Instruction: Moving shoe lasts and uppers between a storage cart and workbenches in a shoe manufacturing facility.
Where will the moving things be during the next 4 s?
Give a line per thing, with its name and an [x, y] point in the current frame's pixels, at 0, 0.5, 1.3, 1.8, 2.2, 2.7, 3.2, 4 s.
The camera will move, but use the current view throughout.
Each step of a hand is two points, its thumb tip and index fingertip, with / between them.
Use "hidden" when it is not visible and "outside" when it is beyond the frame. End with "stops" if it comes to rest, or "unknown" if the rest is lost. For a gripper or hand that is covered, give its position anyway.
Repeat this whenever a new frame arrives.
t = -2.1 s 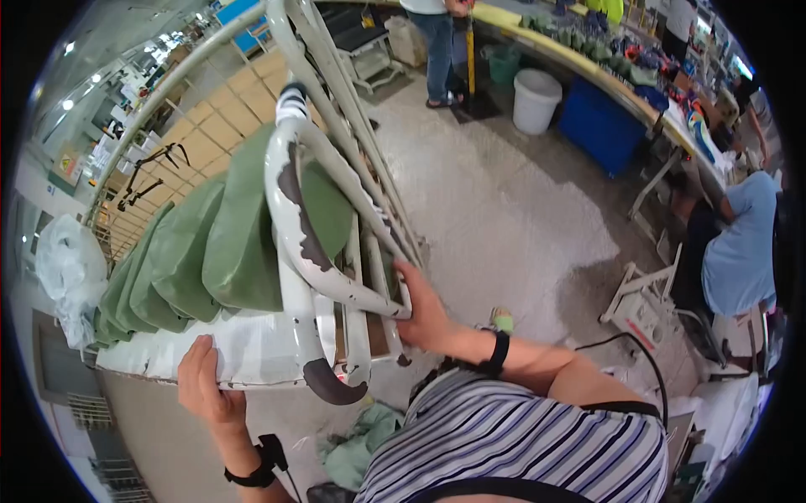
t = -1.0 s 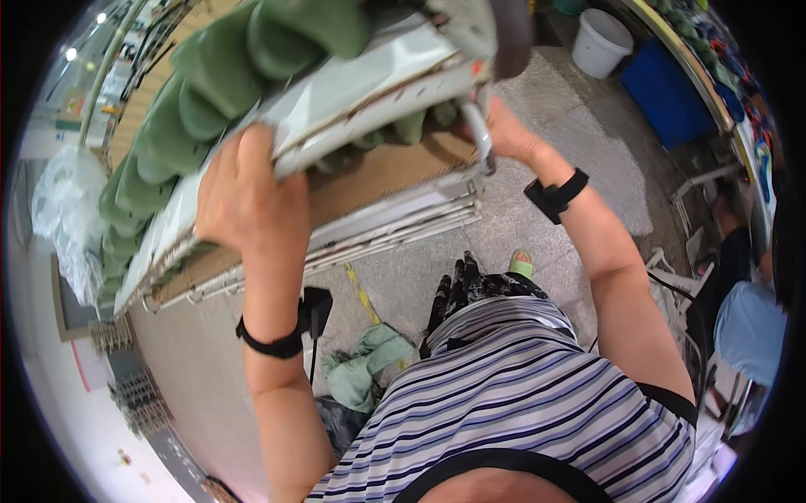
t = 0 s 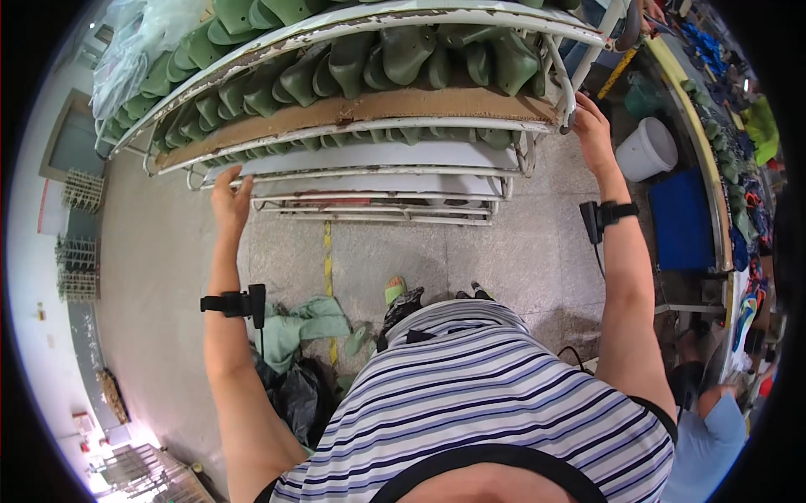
white metal shelf cart: [353, 107] [373, 66] [390, 68] [392, 62] [395, 57] [400, 59] [428, 52] [481, 42]
left hand: [248, 178]/[238, 168] [201, 143]/[201, 156] [186, 194]/[193, 172] [182, 181]/[197, 158] [185, 187]/[201, 177] [234, 222]/[251, 218] [363, 238]/[367, 245] [662, 162]/[658, 165]
right hand: [573, 103]/[567, 93] [554, 82]/[571, 89] [557, 98]/[570, 93] [582, 95]/[600, 98] [574, 91]/[588, 86] [605, 70]/[617, 67] [603, 58]/[612, 52] [737, 241]/[736, 245]

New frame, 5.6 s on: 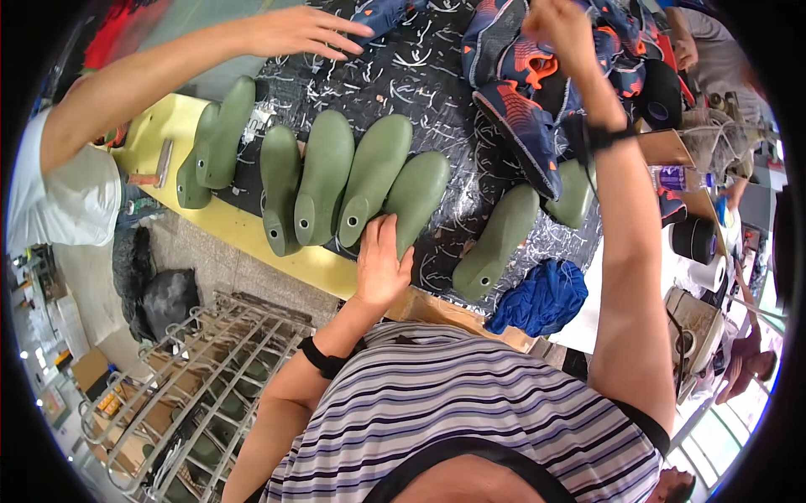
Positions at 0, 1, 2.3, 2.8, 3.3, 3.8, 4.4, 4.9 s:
green shoe last: [281, 189] [281, 189] [283, 172] [284, 169] [286, 173] [260, 135] [216, 129] [196, 134]
green shoe last: [324, 176] [324, 176] [324, 176] [346, 168] outside outside stops
green shoe last: [375, 179] [375, 179] [376, 182] [376, 183] [376, 183] [376, 183] [312, 139] [215, 130]
green shoe last: [413, 201] [420, 198] [408, 223] [408, 223] [408, 223] [408, 223] [347, 163] [241, 142]
green shoe last: [496, 241] [493, 229] outside stops
green shoe last: [227, 132] [227, 132] [227, 132] [227, 132] [227, 132] [227, 132] [194, 110] [178, 114]
left hand: [406, 249]/[391, 215] [407, 246]/[393, 212] [329, 209]/[298, 195] [329, 225]/[303, 215] [303, 221]/[274, 193] [255, 167]/[231, 159] [209, 154]/[188, 145] [193, 152]/[176, 149]
right hand: [529, 10]/[525, 5] [553, 213]/[557, 201] [393, 190]/[394, 163] [321, 125]/[342, 113] [559, 16]/[545, 22] [451, 244]/[463, 225] [300, 180]/[341, 152] [222, 172]/[249, 126]

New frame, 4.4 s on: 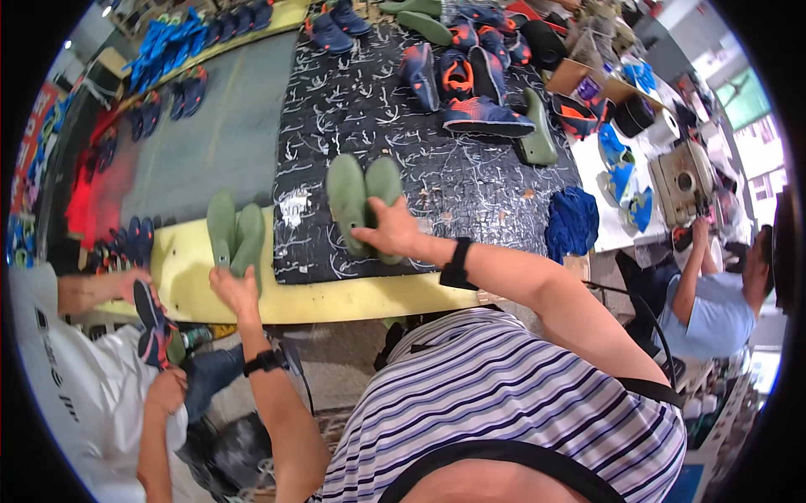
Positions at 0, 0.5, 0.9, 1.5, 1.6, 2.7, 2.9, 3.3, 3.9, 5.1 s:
green shoe last: [248, 240] [229, 254] stops
green shoe last: [348, 201] [254, 236] stops
green shoe last: [384, 205] [285, 232] stops
green shoe last: [535, 130] [535, 130] [535, 130] [546, 169] [540, 197] [315, 212] stops
green shoe last: [222, 229] [203, 241] [207, 249] stops
navy and orange shoe upper: [486, 118] [486, 118] [486, 118] [486, 118] [486, 118] [486, 125] [473, 122] [345, 142] [344, 158] [344, 158]
navy and orange shoe upper: [487, 75] [487, 75] [487, 75] [487, 75] [487, 75] [487, 75] [487, 75] [487, 75] [471, 75] [362, 103]
navy and orange shoe upper: [421, 75] [421, 75] [421, 75] [421, 75] [421, 75] [421, 75] [421, 75] [421, 75] [421, 75] [415, 106]
left hand: [250, 266]/[226, 265] [232, 271]/[212, 277] [340, 252]/[319, 242] [396, 227]/[377, 210] [395, 228]/[375, 212] [402, 216]/[388, 198] [401, 213]/[389, 197] [394, 219]/[385, 201] stops
right hand: [357, 233]/[375, 201] [284, 259]/[287, 217] [510, 152]/[529, 128] [540, 189]/[547, 179] [540, 213]/[533, 207] [500, 156]/[512, 133] [493, 155]/[498, 139] [380, 165]/[375, 144] [459, 112]/[474, 98] [418, 143]/[423, 123]

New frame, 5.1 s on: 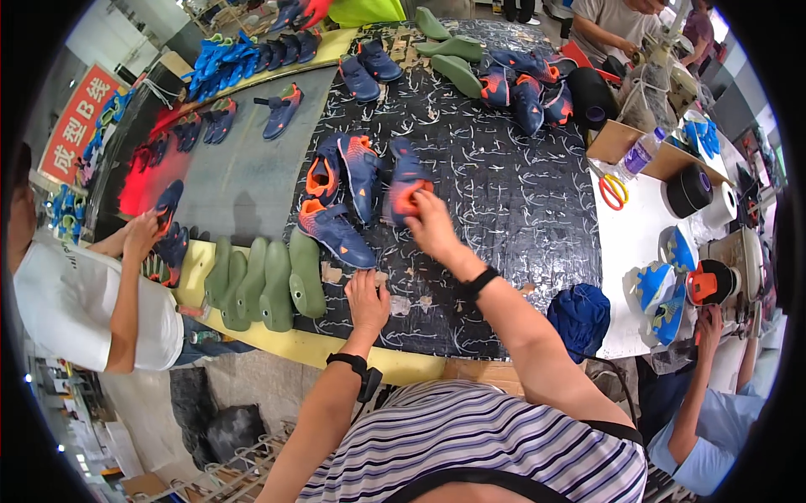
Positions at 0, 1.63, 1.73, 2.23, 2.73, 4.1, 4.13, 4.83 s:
blue cloth: [578, 319] [544, 288] [538, 306] [553, 310] stops
left hand: [380, 288]/[371, 271] [568, 306]/[584, 311] [547, 345]/[559, 340] [374, 456]/[371, 452] outside unknown
right hand: [410, 220]/[417, 198] [566, 285]/[569, 269] [571, 285]/[574, 268] [388, 404]/[376, 398] outside outside outside outside

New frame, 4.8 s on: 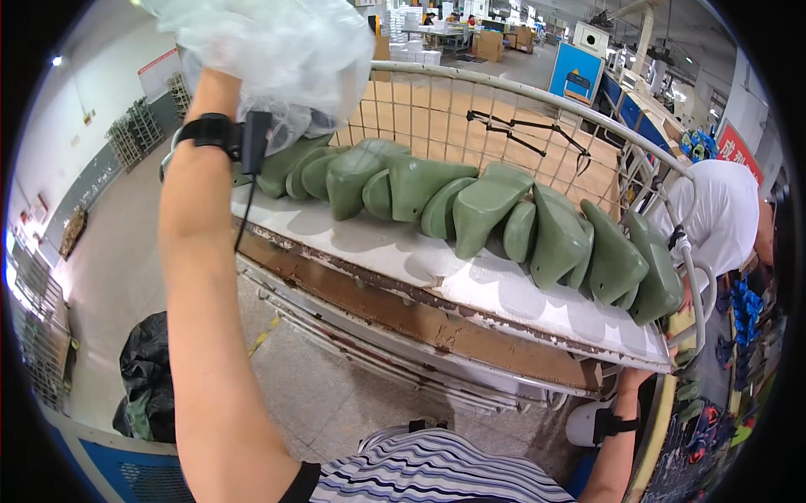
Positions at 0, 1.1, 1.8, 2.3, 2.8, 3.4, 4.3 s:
translucent plastic bag: [277, 57] [708, 440] [687, 477] [682, 490] hidden hidden hidden
left hand: [255, 33]/[251, 23] [753, 278]/[758, 274] unknown
right hand: [643, 338]/[669, 333] outside/[664, 481] outside outside unknown

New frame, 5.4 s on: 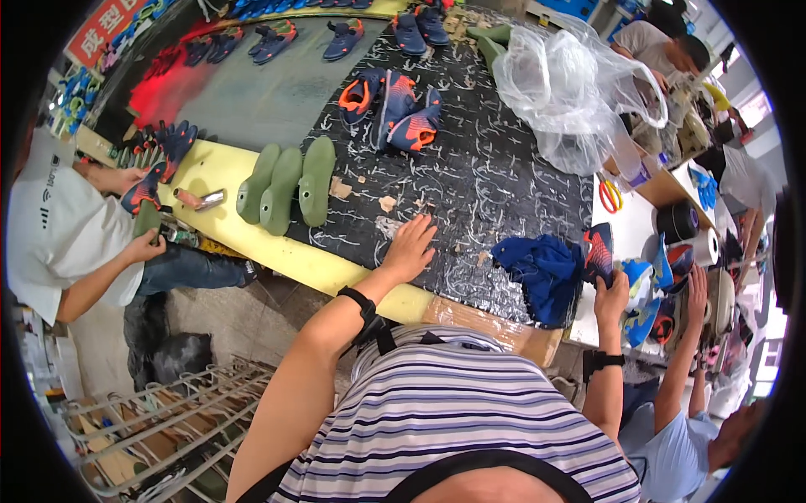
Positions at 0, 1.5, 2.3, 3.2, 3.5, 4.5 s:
green shoe last: [281, 190] [250, 178] hidden hidden hidden hidden
green shoe last: [316, 181] [273, 172] stops
navy and orange shoe upper: [600, 253] [447, 151] stops
left hand: [433, 248]/[433, 224] [262, 195]/[242, 189] [389, 233]/[380, 215] stops
right hand: [599, 276]/[612, 270] [468, 286]/[471, 262] [465, 281]/[467, 261] stops

